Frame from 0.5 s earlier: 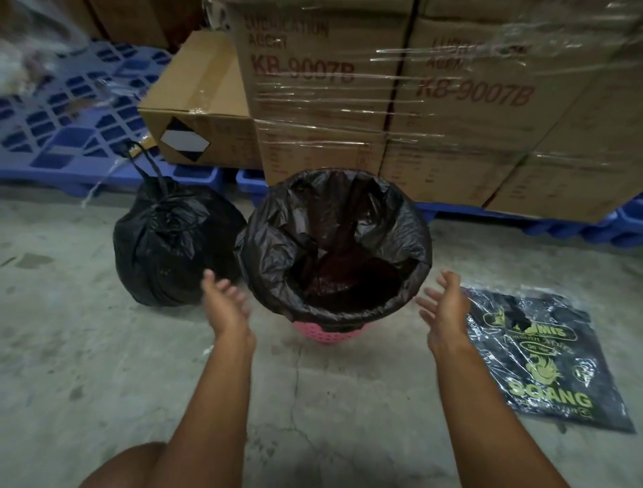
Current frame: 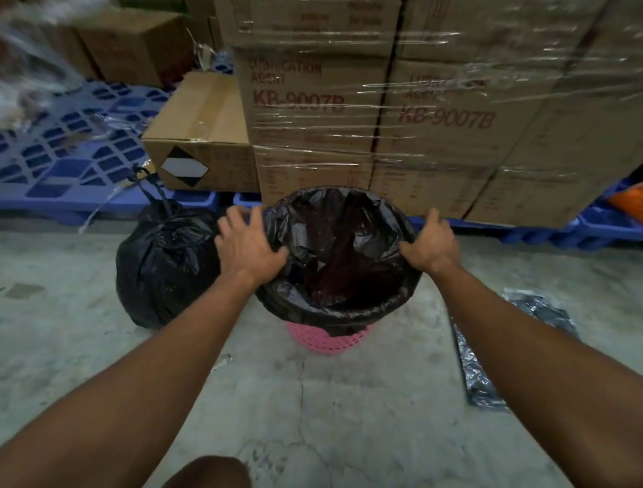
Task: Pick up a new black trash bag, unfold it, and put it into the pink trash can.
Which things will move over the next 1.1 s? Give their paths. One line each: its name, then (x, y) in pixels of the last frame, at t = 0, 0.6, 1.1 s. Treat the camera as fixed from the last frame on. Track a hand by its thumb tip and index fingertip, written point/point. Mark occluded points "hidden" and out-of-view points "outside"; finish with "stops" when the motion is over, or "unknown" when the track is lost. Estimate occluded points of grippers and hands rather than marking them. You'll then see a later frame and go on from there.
left hand: (289, 250)/(265, 216) (307, 279)/(292, 256) (277, 273)/(273, 263)
right hand: (396, 244)/(421, 221) (372, 276)/(381, 255) (411, 268)/(412, 275)

